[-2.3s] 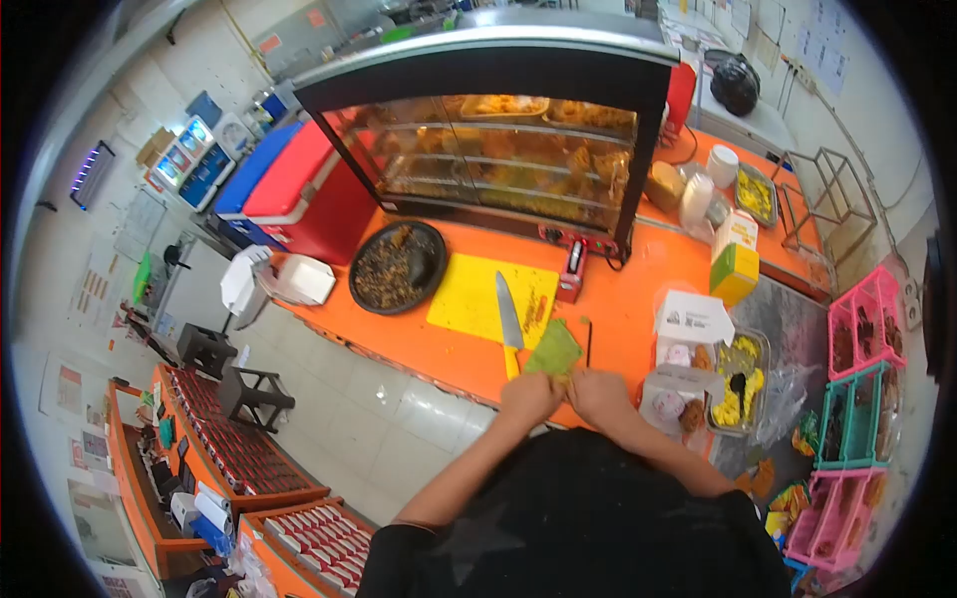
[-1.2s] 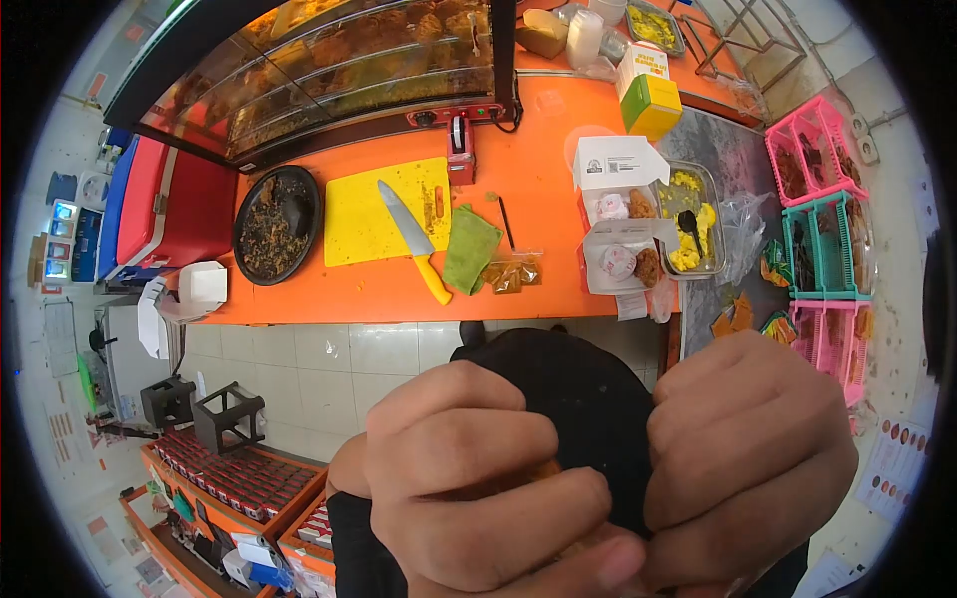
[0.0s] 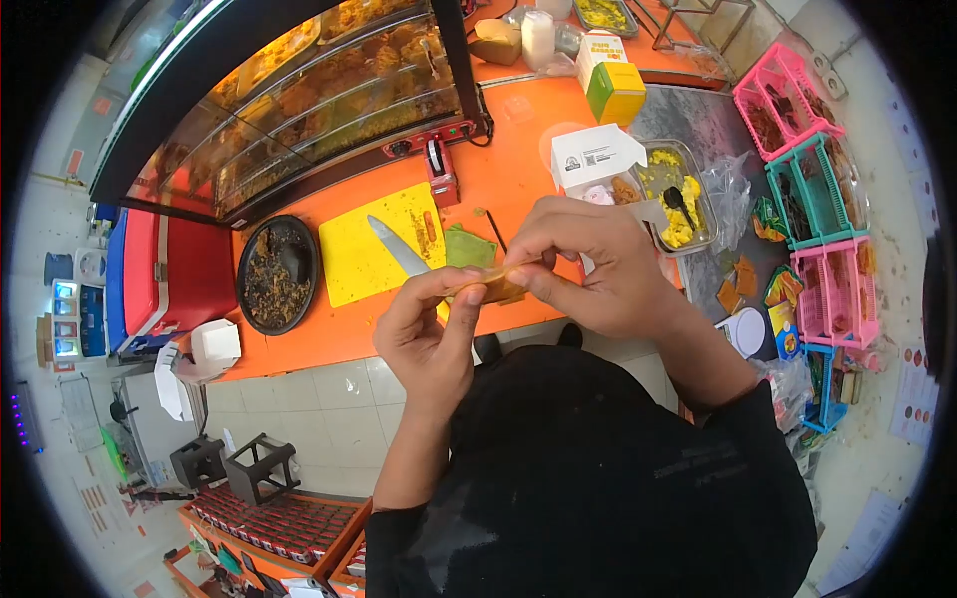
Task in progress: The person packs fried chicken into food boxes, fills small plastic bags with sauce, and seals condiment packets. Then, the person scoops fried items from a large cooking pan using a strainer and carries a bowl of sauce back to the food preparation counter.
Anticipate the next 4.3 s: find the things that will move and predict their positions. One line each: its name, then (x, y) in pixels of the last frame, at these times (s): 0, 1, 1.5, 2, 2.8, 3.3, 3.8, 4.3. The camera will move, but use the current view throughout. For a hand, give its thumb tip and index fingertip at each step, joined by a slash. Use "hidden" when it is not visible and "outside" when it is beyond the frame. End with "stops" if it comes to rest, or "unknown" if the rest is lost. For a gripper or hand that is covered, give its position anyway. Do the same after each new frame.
small clear packet of brown sauce: (501, 286) (510, 275) (513, 279) (578, 286) hidden hidden hidden hidden
pair of brown sauce packets: hidden (519, 285) (524, 289) (592, 286) hidden hidden hidden hidden
pile of orange-brown sauce packets: (739, 284) (739, 284) (739, 284) (739, 284) (737, 285) (743, 289) (783, 258) (786, 246)
left hand: (475, 287)/(464, 275) (509, 277)/(514, 261) (526, 285)/(523, 275) (568, 284)/(565, 280) (748, 265)/(751, 264) (754, 285)/(756, 281) (791, 254)/(794, 251) (752, 261)/(762, 249)
right hand: (520, 275)/(519, 264) (532, 270)/(538, 268) (526, 281)/(526, 278) (741, 307)/(743, 307) (748, 305)/(748, 306) (756, 299)/(757, 298) (789, 269)/(797, 264) (797, 292)/(809, 278)

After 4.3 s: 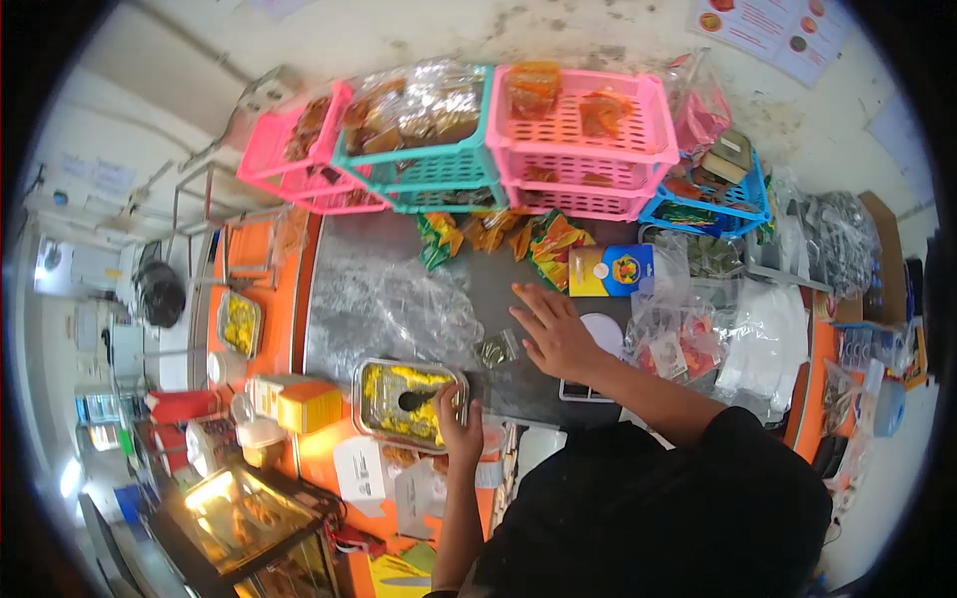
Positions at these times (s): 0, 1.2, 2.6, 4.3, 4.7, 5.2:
green cloth: (421, 557) (421, 557) (421, 557) (413, 577) outside outside
left hand: (474, 399)/(461, 383) (493, 274)/(497, 268) (476, 529)/(466, 525) outside outside outside
right hand: (532, 339)/(518, 308) (526, 214)/(527, 205) (489, 465)/(471, 458) (425, 593)/(409, 591) outside outside

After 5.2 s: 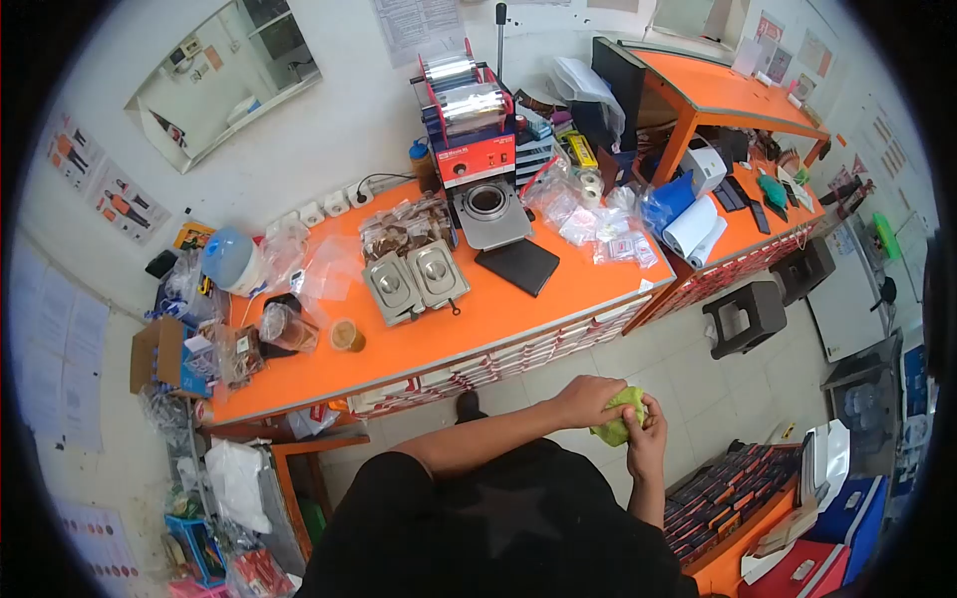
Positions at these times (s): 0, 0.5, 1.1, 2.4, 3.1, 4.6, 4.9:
green cloth: (621, 416) (535, 339) (563, 270) stops
clear pack of small plastic bags: (568, 209) (568, 209) (568, 209) (607, 210) (607, 185) (579, 194) (569, 210)
left hand: (629, 408)/(616, 390) (525, 316)/(524, 306) (556, 240)/(556, 246) (625, 199)/(624, 192) (626, 180)/(629, 175) (562, 181)/(562, 183) (540, 180)/(540, 182)
right hand: (629, 405)/(635, 389) (539, 334)/(553, 319) (621, 265)/(630, 261) (629, 212)/(622, 207) (636, 171)/(608, 176) (597, 186)/(590, 184) (596, 209)/(604, 202)

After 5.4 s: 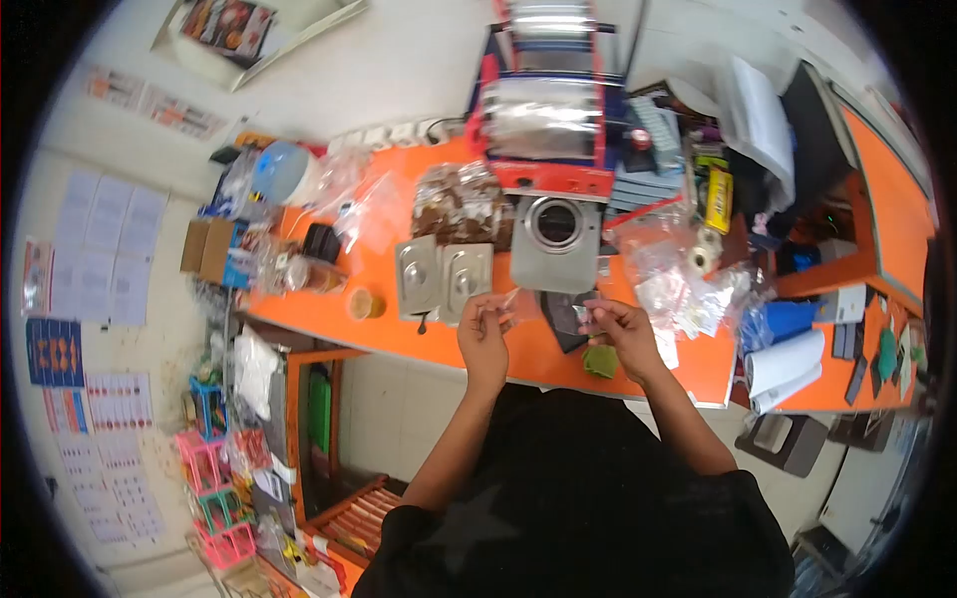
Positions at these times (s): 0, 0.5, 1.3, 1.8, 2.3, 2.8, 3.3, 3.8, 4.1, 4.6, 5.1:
small clear plastic bag: (531, 306) (429, 319) (390, 300) (381, 314) (376, 322) (384, 331) (365, 329) (323, 295) (316, 288) (339, 286) (337, 289)
steel pan lid: (417, 275) (417, 275) (417, 275) (417, 275) (417, 275) (417, 275) (417, 275) (414, 271) (425, 265) (466, 275) (467, 279)
left hand: (498, 301)/(506, 301) (427, 315)/(428, 307) (374, 313)/(381, 315) (373, 313)/(378, 312) (374, 312)/(377, 318) (386, 321)/(386, 330) (378, 342)/(363, 305) (332, 293)/(325, 269) (320, 284)/(323, 262) (343, 298)/(349, 270) (345, 296)/(348, 271)
right hand: (595, 310)/(584, 302) (439, 316)/(438, 314) (379, 315)/(389, 314) (381, 322)/(385, 317) (380, 318)/(384, 316) (383, 320)/(387, 317) (371, 322)/(382, 320) (401, 273)/(415, 274) (413, 270)/(425, 274) (457, 279)/(470, 282) (421, 301)/(426, 305)

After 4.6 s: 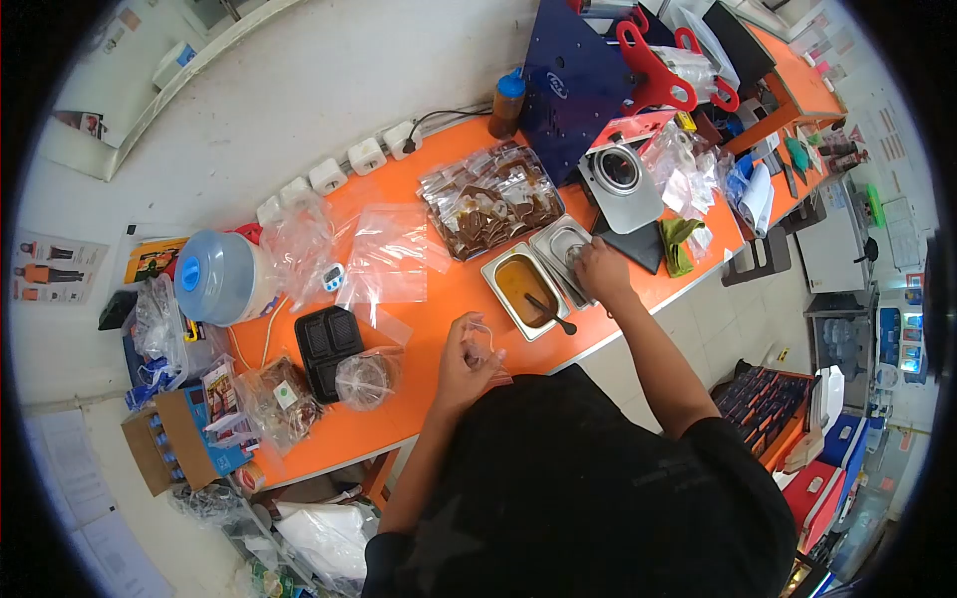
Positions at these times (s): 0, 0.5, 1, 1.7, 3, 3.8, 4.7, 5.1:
small clear plastic bag: (480, 342) (477, 348) (475, 348) (479, 336) (509, 339) (479, 345) (478, 330) (474, 331)
small ladle with black handle: (544, 309) (534, 300) (535, 305) (537, 302) (533, 298) (528, 297) (547, 293) (529, 297)
left hand: (501, 349)/(480, 314) (498, 347)/(473, 318) (495, 348)/(470, 318) (501, 339)/(471, 305) (522, 345)/(510, 317) (496, 345)/(480, 314) (495, 329)/(472, 297) (495, 336)/(469, 302)
right hand: (577, 257)/(586, 254) (547, 304)/(550, 305) (547, 309)/(552, 313) (556, 312)/(555, 316) (517, 337)/(524, 324) (536, 303)/(540, 305) (568, 311)/(566, 312) (539, 303)/(540, 305)

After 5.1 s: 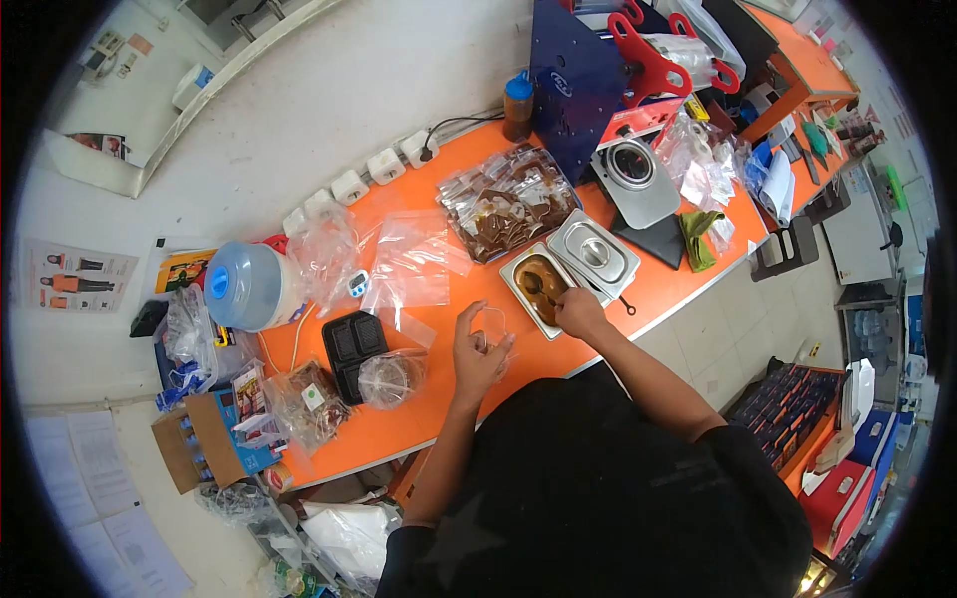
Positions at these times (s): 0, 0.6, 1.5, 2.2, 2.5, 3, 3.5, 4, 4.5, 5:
small clear plastic bag: (490, 330) (494, 325) (507, 312) (506, 321) (503, 321) (501, 319) (502, 318) (515, 305) (530, 295) (531, 296)
left hand: (511, 334)/(485, 302) (512, 328)/(490, 297) (528, 319)/(506, 291) (525, 322)/(501, 294) (523, 324)/(498, 296) (520, 321)/(497, 294) (521, 321)/(499, 293) (532, 310)/(511, 282) (550, 298)/(528, 268) (548, 298)/(529, 270)
right hand: (558, 302)/(560, 304) (564, 304)/(565, 307) (568, 317)/(565, 322) (582, 311)/(586, 312) (558, 300)/(563, 302) (553, 308)/(556, 317) (555, 308)/(556, 316) (568, 311)/(568, 321) (571, 312)/(567, 301) (577, 315)/(570, 300)

